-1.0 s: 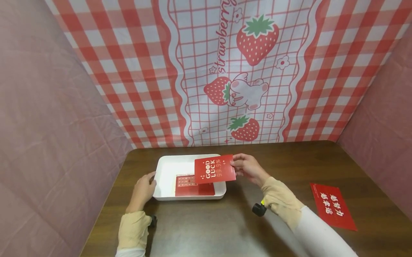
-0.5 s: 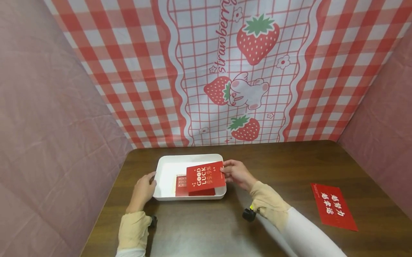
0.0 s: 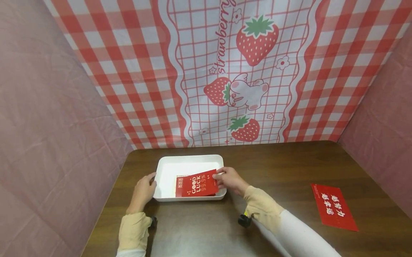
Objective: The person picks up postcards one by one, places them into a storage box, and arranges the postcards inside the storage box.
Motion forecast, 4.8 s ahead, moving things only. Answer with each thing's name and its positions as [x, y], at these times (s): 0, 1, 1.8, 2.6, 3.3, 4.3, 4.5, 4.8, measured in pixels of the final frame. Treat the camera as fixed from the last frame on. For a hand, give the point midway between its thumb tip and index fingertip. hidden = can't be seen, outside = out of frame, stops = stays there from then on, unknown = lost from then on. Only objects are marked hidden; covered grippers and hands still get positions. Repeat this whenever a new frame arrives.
right hand: [218, 175] [219, 179] [224, 175] [229, 174] [241, 172] [253, 170] [256, 170] [259, 170]

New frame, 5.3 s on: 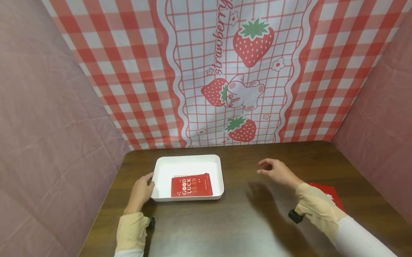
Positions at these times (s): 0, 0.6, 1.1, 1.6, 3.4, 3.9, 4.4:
right hand: [261, 169] [270, 170] [279, 172] [292, 175] unknown

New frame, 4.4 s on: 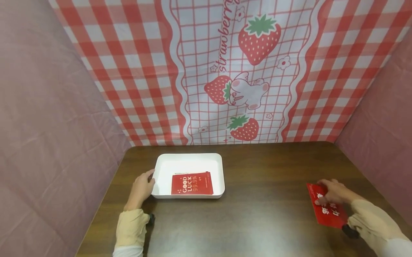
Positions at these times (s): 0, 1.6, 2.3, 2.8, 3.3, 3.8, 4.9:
red postcard with white Chinese characters: hidden hidden hidden [316, 192] [311, 186] [306, 180] [281, 169]

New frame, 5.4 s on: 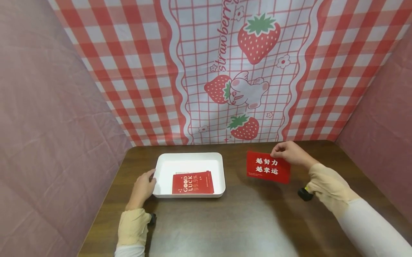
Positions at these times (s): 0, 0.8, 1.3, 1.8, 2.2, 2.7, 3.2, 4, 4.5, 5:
red postcard with white Chinese characters: [268, 167] [250, 161] [245, 166] [230, 166] [219, 168] [205, 173] [197, 181] stops
right hand: [275, 155] [261, 153] [254, 154] [239, 155] [228, 157] [215, 162] [207, 169] [203, 173] [212, 168] unknown

